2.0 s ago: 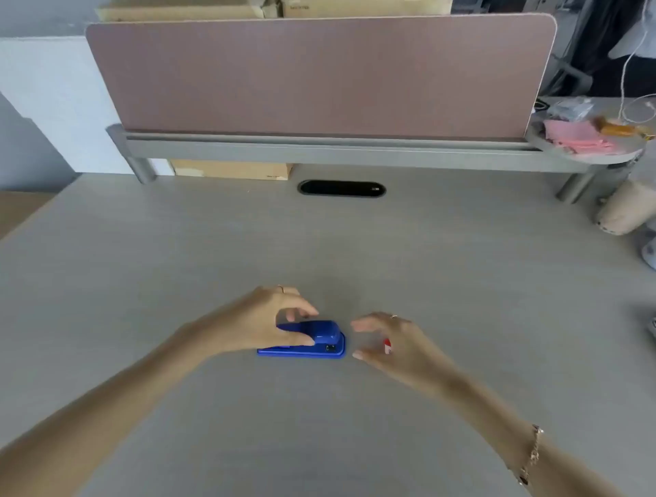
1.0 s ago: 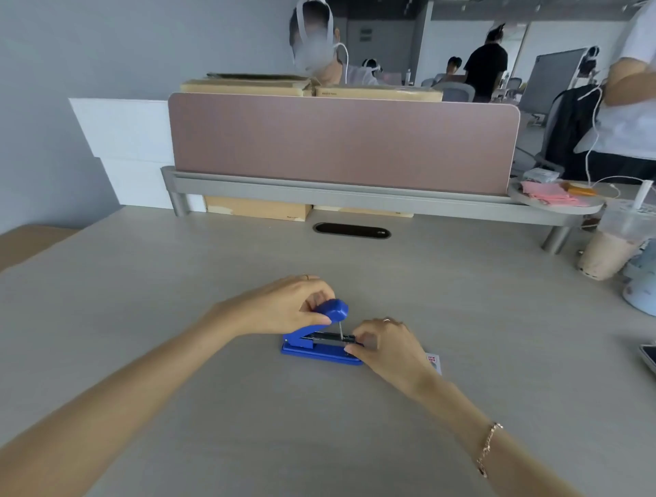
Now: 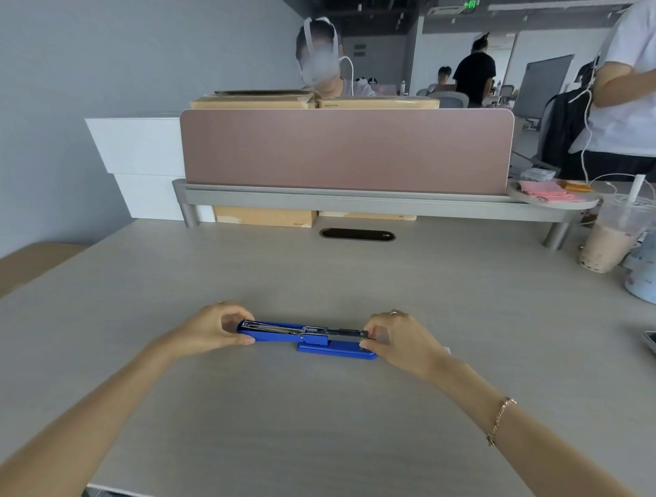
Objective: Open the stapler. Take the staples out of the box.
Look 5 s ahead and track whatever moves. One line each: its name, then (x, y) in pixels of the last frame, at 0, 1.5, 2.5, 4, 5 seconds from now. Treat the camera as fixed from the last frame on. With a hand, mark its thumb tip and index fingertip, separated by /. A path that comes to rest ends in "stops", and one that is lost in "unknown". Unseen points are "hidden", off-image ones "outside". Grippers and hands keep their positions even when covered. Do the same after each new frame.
blue stapler: (314, 338) (326, 350) stops
strip of metal staples: hidden hidden hidden (399, 349) (357, 328)
left hand: (252, 343)/(255, 326) (417, 364)/(412, 345) (399, 361)/(394, 346) (405, 338)/(399, 339) (353, 321)/(350, 320)
right hand: (361, 338)/(366, 336) (453, 369)/(448, 353) (452, 368)/(450, 350) (444, 364)/(442, 343) (365, 328)/(364, 320)

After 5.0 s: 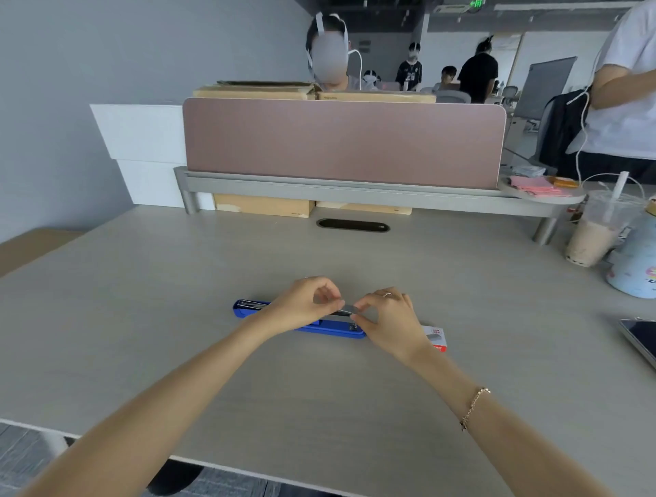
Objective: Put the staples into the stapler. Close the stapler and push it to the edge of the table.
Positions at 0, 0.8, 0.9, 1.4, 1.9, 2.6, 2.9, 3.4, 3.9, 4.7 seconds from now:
blue stapler: (313, 322) (313, 322) (313, 322) (313, 322) (297, 315) (303, 314) (316, 310) (334, 313) (330, 312) (327, 319)
left hand: (344, 301)/(340, 301) (344, 316)/(344, 310) (342, 317)/(343, 310) (338, 317)/(340, 312) (258, 325)/(265, 307) (260, 287)/(269, 268) (305, 282)/(309, 273) (327, 314)/(335, 300) (325, 316)/(335, 303) (311, 320)/(322, 306)
right hand: (355, 309)/(354, 302) (353, 315)/(352, 314) (353, 314)/(353, 312) (353, 316)/(352, 312) (353, 326)/(360, 321) (355, 329)/(359, 321) (355, 331)/(364, 331) (356, 334)/(366, 333) (354, 307)/(351, 299) (353, 313)/(353, 305)

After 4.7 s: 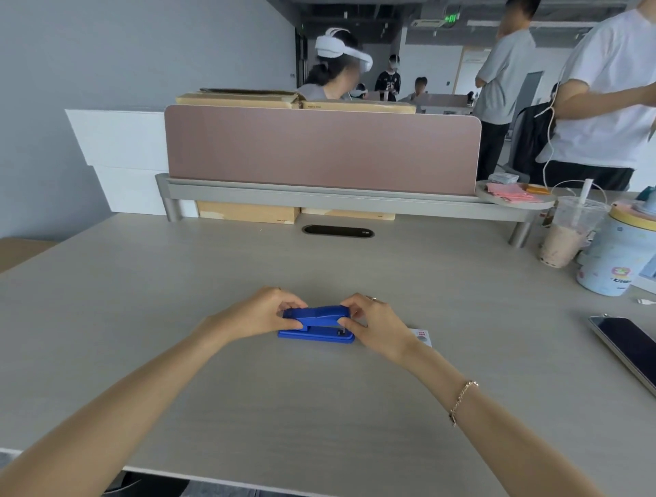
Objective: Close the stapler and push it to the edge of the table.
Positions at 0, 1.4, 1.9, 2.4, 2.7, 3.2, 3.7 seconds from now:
blue stapler: (318, 324) (340, 272) (357, 234) stops
left hand: (300, 326)/(310, 312) (319, 274)/(325, 271) (341, 239)/(344, 234) (342, 236)/(344, 232) (343, 237)/(344, 232) (341, 240)/(344, 234) (338, 242)/(333, 228)
right hand: (341, 318)/(341, 310) (362, 285)/(362, 275) (376, 245)/(377, 238) stops

